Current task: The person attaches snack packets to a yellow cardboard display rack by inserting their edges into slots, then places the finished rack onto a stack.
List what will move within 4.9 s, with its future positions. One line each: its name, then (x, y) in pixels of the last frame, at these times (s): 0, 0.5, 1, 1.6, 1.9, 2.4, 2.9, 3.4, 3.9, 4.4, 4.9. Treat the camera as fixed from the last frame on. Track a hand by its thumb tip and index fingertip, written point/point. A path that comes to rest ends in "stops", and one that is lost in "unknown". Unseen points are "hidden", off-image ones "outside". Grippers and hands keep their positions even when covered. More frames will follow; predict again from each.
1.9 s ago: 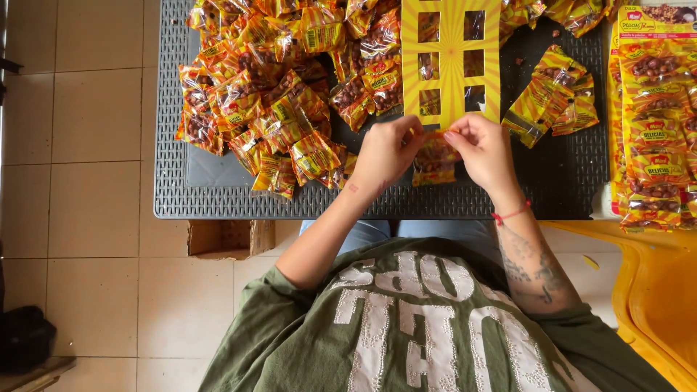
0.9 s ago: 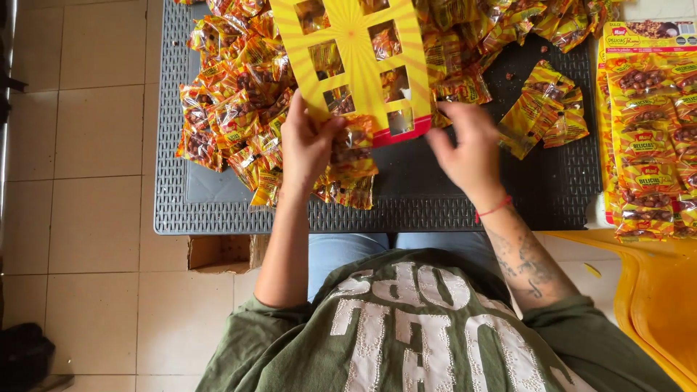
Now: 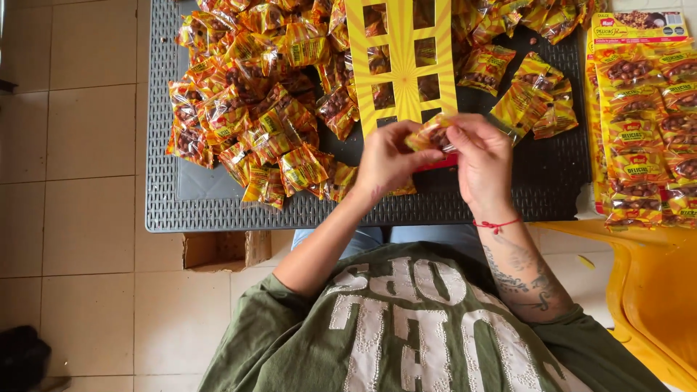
yellow cardboard display rack: (400, 68) (400, 68) (400, 66) (400, 77) (400, 77) (400, 77) (400, 77) (402, 82) (401, 78) stops
yellow-orange snack packet: (397, 183) (388, 173) (381, 164) (388, 187) (388, 187) (388, 186) (388, 186) (389, 185) (378, 171) (387, 184) (387, 184)
yellow-orange snack packet: (433, 135) (439, 193) (442, 165) (428, 177) (428, 177) (428, 177) (428, 176) (428, 175) (437, 179) (429, 175) (429, 175)
yellow-orange snack packet: (485, 68) (485, 68) (485, 68) (462, 89) (436, 135) (455, 131) (435, 169) (426, 143) (428, 138) (428, 144) hidden
yellow-orange snack packet: hidden hidden hidden hidden hidden hidden hidden hidden hidden (502, 44) (428, 134)
left hand: (444, 159)/(428, 130) (433, 174)/(432, 154) (432, 149)/(439, 137) (440, 129)/(435, 101) (453, 163)/(439, 121) (441, 158)/(433, 148) (432, 158)/(429, 151) (405, 118)/(409, 110) (452, 161)/(450, 130) (440, 123)/(434, 100) (447, 145)/(435, 137)
right hand: (451, 127)/(457, 123) (437, 169)/(439, 162) (445, 137)/(451, 134) (450, 110)/(457, 97) (448, 134)/(460, 119) (475, 133)/(500, 138) (440, 153)/(444, 148) (432, 118)/(439, 117) (475, 65)/(480, 55) (508, 49)/(513, 47) (442, 119)/(452, 107)

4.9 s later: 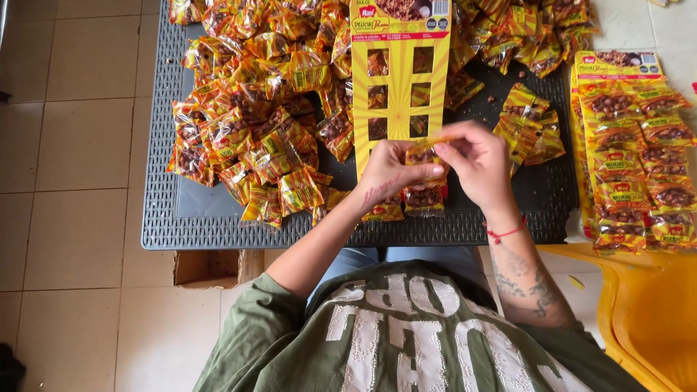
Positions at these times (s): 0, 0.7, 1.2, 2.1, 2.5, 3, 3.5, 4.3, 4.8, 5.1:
yellow cardboard display rack: (399, 103) (405, 104) (403, 102) (401, 107) (403, 105) (405, 105) (397, 116) stops
yellow-orange snack packet: (424, 197) (421, 197) (420, 198) (420, 201) (424, 197) (427, 195) (420, 209) stops
yellow-orange snack packet: hidden hidden (425, 157) (421, 166) (420, 170) (425, 165) (418, 175) (419, 186) stops
yellow-orange snack packet: (425, 159) (381, 167) (375, 165) (379, 173) (381, 177) (384, 176) (378, 184) hidden hidden hidden
yellow-orange snack packet: (335, 134) (335, 134) (340, 127) (381, 181) (379, 141) (384, 139) (376, 149) (372, 143) stops
yellow-orange snack packet: hidden hidden hidden hidden hidden hidden (501, 58) (436, 165) (421, 175) (415, 183)
left hand: (443, 171)/(431, 162) (359, 148)/(351, 150) (330, 147)/(324, 109) (399, 177)/(385, 145) (366, 115)/(363, 120) (384, 117)/(373, 96) (381, 130)/(360, 105) (441, 163)/(436, 148) (431, 152)/(423, 150) (429, 176)/(416, 144)
right hand: (438, 146)/(447, 135) (399, 144)/(398, 148) (368, 173)/(367, 156) (389, 151)/(390, 155) (386, 115)/(403, 109) (415, 95)/(425, 94) (521, 59)/(517, 78) (460, 145)/(517, 142) (429, 158)/(460, 144) (424, 173)/(447, 149)

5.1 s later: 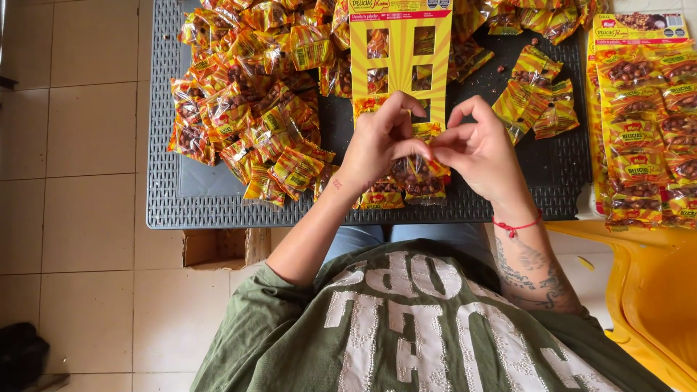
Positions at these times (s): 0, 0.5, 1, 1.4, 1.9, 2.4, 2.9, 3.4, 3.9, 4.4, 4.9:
yellow-orange snack packet: (369, 114) (369, 114) (369, 114) (369, 114) (369, 114) (369, 114) (369, 114) (374, 123) (377, 129) stops
yellow-orange snack packet: (419, 158) (420, 117) (424, 117) (422, 166) (424, 118) (417, 123) (417, 121) (417, 125) stops
yellow-orange snack packet: hidden hidden hidden hidden hidden hidden (332, 57) (391, 110) (383, 118) (381, 96) (381, 96)
left hand: (433, 149)/(420, 116) (428, 134)/(410, 115) (402, 106)/(408, 100) (423, 143)/(423, 141) (399, 96)/(405, 93) (377, 87)/(372, 67) (354, 74)/(345, 66) (406, 132)/(393, 103) (388, 122)/(383, 120) (373, 73)/(363, 73) (394, 75)/(377, 67)
right hand: (429, 147)/(453, 121) (435, 129)/(479, 117) (434, 137)/(463, 118) (438, 146)/(437, 138) (433, 100)/(439, 98) (412, 105)/(429, 84) (413, 88)/(441, 57) (387, 118)/(395, 110) (392, 124)/(395, 118) (389, 75)/(395, 71) (392, 72)/(397, 70)

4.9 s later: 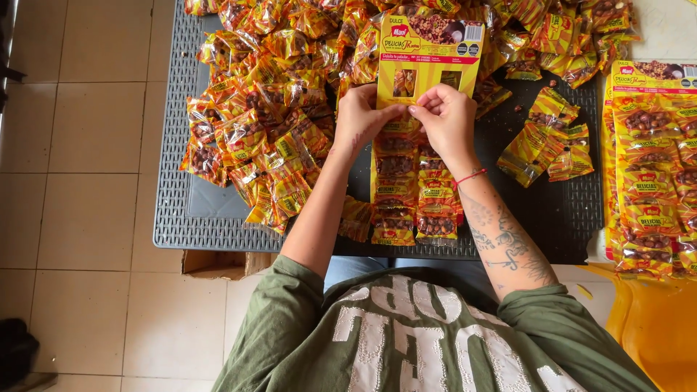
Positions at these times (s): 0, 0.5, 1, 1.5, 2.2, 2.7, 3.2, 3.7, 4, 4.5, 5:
yellow-orange snack packet: (399, 131) (388, 137) (389, 138) (389, 138) (389, 138) (389, 142) stops
yellow-orange snack packet: hidden hidden (351, 110) (435, 158) (436, 181) (399, 156) (390, 102) (390, 106) stops
yellow-orange snack packet: hidden hidden hidden hidden hidden hidden hidden hidden (292, 75) (345, 88) (437, 153)
left hand: (412, 111)/(396, 101) (387, 102)/(369, 85) (362, 111)/(355, 98) (428, 168)/(409, 136) (432, 206)/(421, 179) (396, 127)/(394, 123) (376, 69)/(368, 71) (397, 74)/(364, 59) (323, 89)/(284, 65) (364, 96)/(331, 97) (444, 157)/(437, 151)
right hand: (410, 108)/(416, 107) (437, 122)/(451, 108) (413, 154)/(430, 116) (425, 156)/(453, 134) (434, 140)/(436, 142) (405, 127)/(409, 126) (403, 72)/(410, 80) (422, 88)/(430, 82) (477, 121)/(489, 117) (445, 147)/(449, 131) (442, 153)/(453, 142)

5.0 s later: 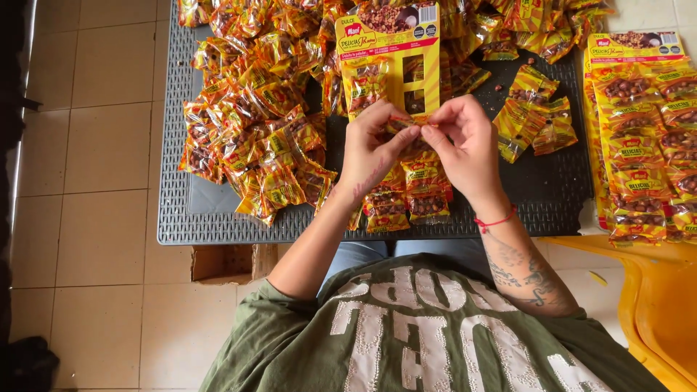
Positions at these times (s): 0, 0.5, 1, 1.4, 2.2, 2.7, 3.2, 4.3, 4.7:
yellow-orange snack packet: (417, 145) (419, 149) (420, 152) (420, 154) (419, 152) hidden hidden (422, 155) (424, 159)
yellow-orange snack packet: (367, 86) (367, 86) (367, 86) (367, 86) (367, 86) (367, 86) (367, 86) (375, 98) (378, 101)
yellow-orange snack packet: (415, 128) (425, 150) (418, 115) (417, 122) (418, 115) hidden hidden (421, 127) (426, 137)
yellow-orange snack packet: hidden hidden hidden hidden (266, 78) (410, 127) (426, 144) (421, 91) (430, 105)
left hand: (421, 131)/(414, 126) (411, 126)/(411, 129) (381, 99)/(394, 83) (401, 96)/(383, 68) (285, 92)/(278, 90) (419, 157)/(393, 125) (426, 129)/(417, 110) (398, 41)/(364, 0) (375, 62)/(383, 66)
right hand: (418, 127)/(428, 116) (432, 119)/(436, 123) (417, 94)/(443, 83) (408, 100)/(423, 69) (444, 84)/(471, 66) (427, 111)/(431, 104) (422, 116)/(436, 104) (415, 66)/(421, 50) (430, 77)/(442, 53)

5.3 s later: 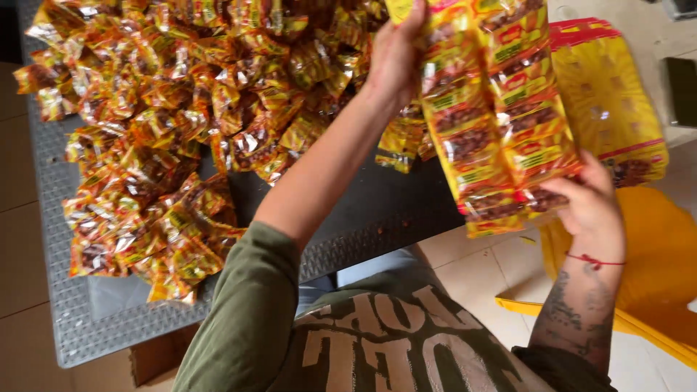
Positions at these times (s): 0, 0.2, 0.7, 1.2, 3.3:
yellow cardboard display rack: (485, 93) (523, 106) (510, 120) (513, 125) (513, 125)
yellow-orange snack packet: (492, 212) (538, 195) (538, 194) (535, 202) (535, 202)
yellow-orange snack packet: (548, 196) (583, 172) (574, 175) (568, 182) (568, 182)
yellow-orange snack packet: (539, 159) (570, 144) (561, 151) (559, 158) (559, 158)
yellow-orange snack packet: (479, 176) (523, 166) (524, 167) (523, 173) (523, 173)
yellow-orange snack packet: (468, 144) (511, 143) (512, 141) (512, 147) (512, 147)
yellow-orange snack packet: (528, 122) (556, 121) (547, 126) (548, 134) (548, 134)
yellow-orange snack packet: (457, 111) (503, 120) (500, 118) (502, 123) (502, 123)
yellow-orange snack packet: (446, 60) (493, 88) (486, 91) stops
yellow-orange snack packet: (521, 85) (547, 96) (535, 99) (537, 107) (537, 107)
yellow-orange snack packet: (510, 33) (538, 67) (521, 77) (524, 83) (524, 83)
stack of empty yellow display racks: (604, 103) (604, 103) (602, 100) (675, 31) (572, 106)
left hand: (427, 6)/(432, 22) (470, 31)/(472, 43) (446, 62)/(434, 40) (427, 102)/(432, 78) (1, 205)/(15, 158)
right hand: (538, 183)/(545, 149) (577, 159)/(592, 151) (637, 165)/(638, 179) (686, 82)/outside (585, 139)/(582, 154)

